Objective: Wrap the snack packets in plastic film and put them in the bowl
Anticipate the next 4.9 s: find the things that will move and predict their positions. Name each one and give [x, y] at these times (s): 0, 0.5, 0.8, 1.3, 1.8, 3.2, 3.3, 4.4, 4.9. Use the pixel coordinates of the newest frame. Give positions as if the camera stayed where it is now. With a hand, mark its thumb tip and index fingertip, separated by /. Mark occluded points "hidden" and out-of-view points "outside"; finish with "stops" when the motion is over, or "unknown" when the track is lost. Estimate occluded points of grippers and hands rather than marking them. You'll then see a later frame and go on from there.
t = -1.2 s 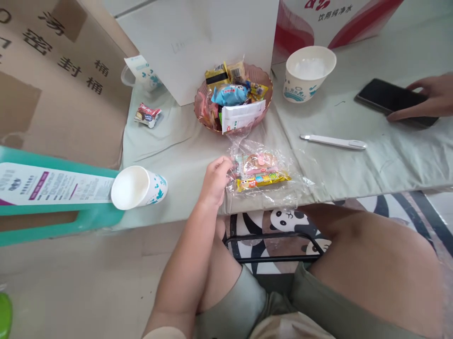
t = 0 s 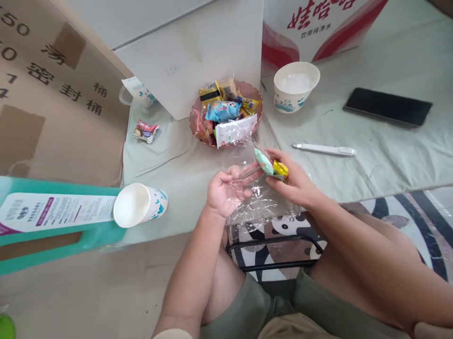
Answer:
bunch of green, yellow and pink snack packets: [271, 165] [316, 144] [256, 79] [242, 85] [241, 93] [234, 97] [240, 96] stops
clear plastic film sheet: [256, 188] [258, 188] [247, 185] [247, 186] [246, 184] [256, 184] [256, 187] [257, 181] [270, 170]
left hand: [235, 176]/[233, 182] [216, 172]/[214, 175] [212, 172]/[212, 173] [218, 173]/[217, 175] [217, 172]/[216, 174] [220, 168]/[219, 170] [218, 167]/[217, 170] [239, 213]/[238, 187] [247, 209]/[256, 183]
right hand: [266, 180]/[262, 151] [296, 149]/[298, 134] [241, 94]/[246, 79] [228, 96]/[235, 68] [230, 86]/[236, 83] [240, 102]/[233, 78] [250, 115]/[244, 98] [286, 211]/[282, 214] [311, 166]/[314, 166]

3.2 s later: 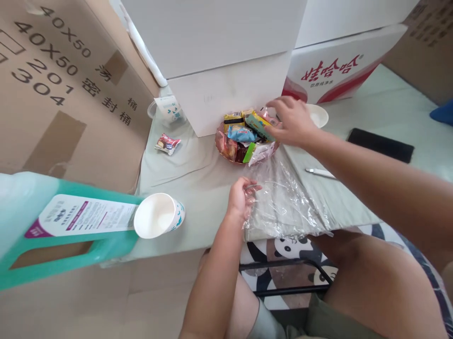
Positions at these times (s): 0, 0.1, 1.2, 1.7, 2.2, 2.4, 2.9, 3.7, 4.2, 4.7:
clear plastic film sheet: [283, 200] [283, 202] [278, 198] [292, 188] [283, 186] [281, 186] [277, 182] [268, 194] [269, 198] [257, 222]
left hand: [249, 183]/[246, 185] [247, 182]/[244, 184] [261, 228]/[258, 202] [267, 224]/[277, 199] [241, 187]/[246, 196] [258, 203]/[251, 197] [241, 191]/[242, 196] [232, 198]/[229, 194] [238, 202]/[234, 188] [244, 218]/[245, 199]
right hand: [270, 128]/[266, 110] [286, 141]/[282, 128] [308, 228]/[304, 231] [332, 187]/[334, 188] [320, 187]/[325, 174] [317, 187]/[320, 178] [324, 177]/[326, 179] [308, 183]/[311, 169] [300, 196]/[294, 176] [272, 213]/[262, 209]

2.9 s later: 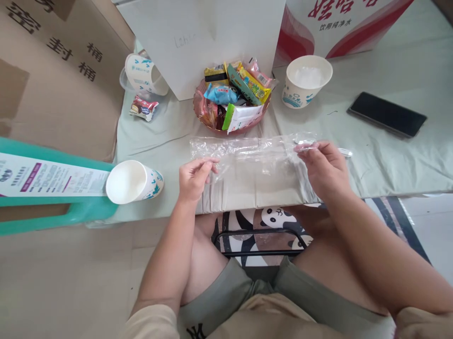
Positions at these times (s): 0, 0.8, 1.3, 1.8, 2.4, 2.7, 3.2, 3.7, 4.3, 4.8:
clear plastic film sheet: [253, 153] [247, 167] [244, 171] [230, 194] [248, 173] [238, 157] [247, 168] [235, 169] [241, 187] [247, 164]
left hand: [212, 162]/[215, 168] [210, 171]/[207, 167] [212, 174]/[208, 159] [215, 190]/[216, 170] [239, 173]/[241, 165] [230, 175]/[235, 163] [229, 171]/[232, 173] [215, 164]/[221, 162] [223, 169]/[221, 146] [235, 167]/[238, 160]
right hand: [306, 149]/[308, 153] [291, 158]/[297, 141] [277, 170]/[272, 147] [248, 186]/[238, 183] [253, 169]/[265, 165] [252, 178]/[253, 174] [261, 166]/[261, 170] [248, 177]/[256, 186] [251, 177]/[254, 173] [264, 163]/[266, 159]

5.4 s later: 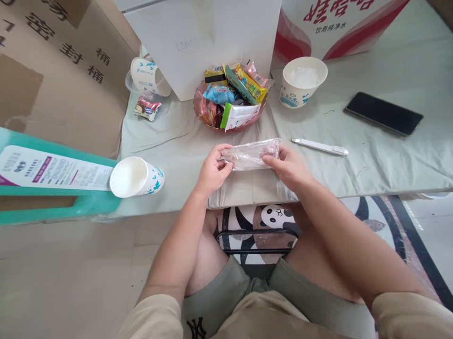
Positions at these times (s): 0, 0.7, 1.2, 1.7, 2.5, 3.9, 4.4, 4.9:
clear plastic film sheet: [251, 155] [257, 151] [329, 21] hidden hidden hidden hidden hidden
white packet wrapped in film: hidden hidden hidden hidden hidden hidden [66, 41] [264, 141]
left hand: [231, 165]/[231, 149] [254, 154]/[257, 156] [307, 61]/[315, 55] [324, 33]/[314, 56] [193, 141]/[192, 159] unknown
right hand: [260, 155]/[266, 152] [257, 156]/[262, 148] [330, 117]/[325, 120] [329, 109]/[325, 112] unknown

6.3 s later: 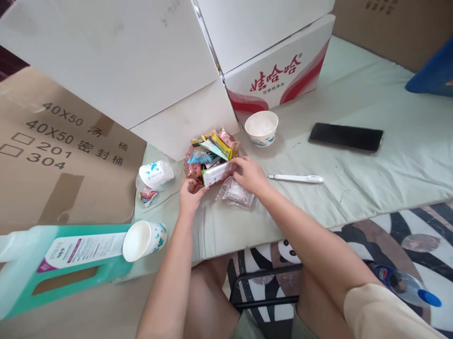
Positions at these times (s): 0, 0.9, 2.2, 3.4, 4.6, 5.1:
bunch of green, yellow and pink snack packets: [220, 145] [384, 77] [347, 34] stops
white packet wrapped in film: [236, 193] [236, 193] [236, 193] [237, 193] [213, 195] [214, 202]
pink bowl of snacks: [212, 162] [346, 100] [341, 47] stops
white paper cup with teal print: [155, 174] [155, 174] [155, 174] [155, 174] [155, 174] [162, 181]
left hand: [210, 187]/[196, 187] [298, 144]/[278, 125] [297, 157]/[294, 147] [241, 213]/[233, 185] [201, 206]/[198, 201] [197, 212]/[199, 201]
right hand: [235, 173]/[229, 164] [332, 148]/[362, 145] [331, 71]/[329, 66] [231, 204]/[228, 193] [229, 196]/[230, 186] [157, 185]/[151, 188]

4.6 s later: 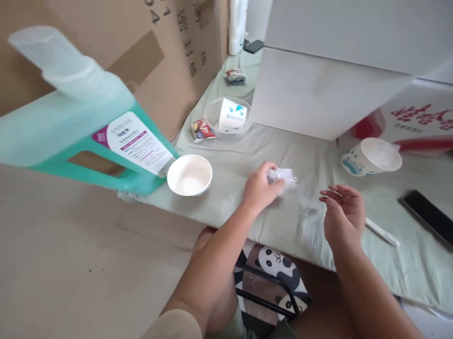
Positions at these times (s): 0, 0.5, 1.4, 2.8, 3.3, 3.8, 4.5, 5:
white packet wrapped in film: [282, 178] [282, 184] [284, 190] [305, 189] [310, 200] [326, 199] [351, 197] [333, 207]
white paper cup with teal print: [232, 116] [228, 124] [208, 96] stops
clear plastic bowl: [230, 121] [230, 121] [222, 121] [317, 148] stops
white paper cup with teal print: [190, 175] [190, 175] [190, 175] [190, 175] [190, 175] [326, 152] outside outside
white utility knife: [379, 231] [379, 231] [379, 231] [379, 231] [379, 231] [379, 231] [375, 218] hidden
left hand: [282, 183]/[279, 175] [287, 187]/[286, 177] [287, 196]/[290, 184] [300, 192]/[296, 184] [298, 198]/[294, 191] unknown
right hand: [325, 195]/[333, 186] [229, 125]/[219, 123] [208, 117]/[209, 109] [335, 193]/[334, 187] [258, 193]/[246, 189] [340, 198]/[323, 188] [388, 231]/[385, 217] unknown

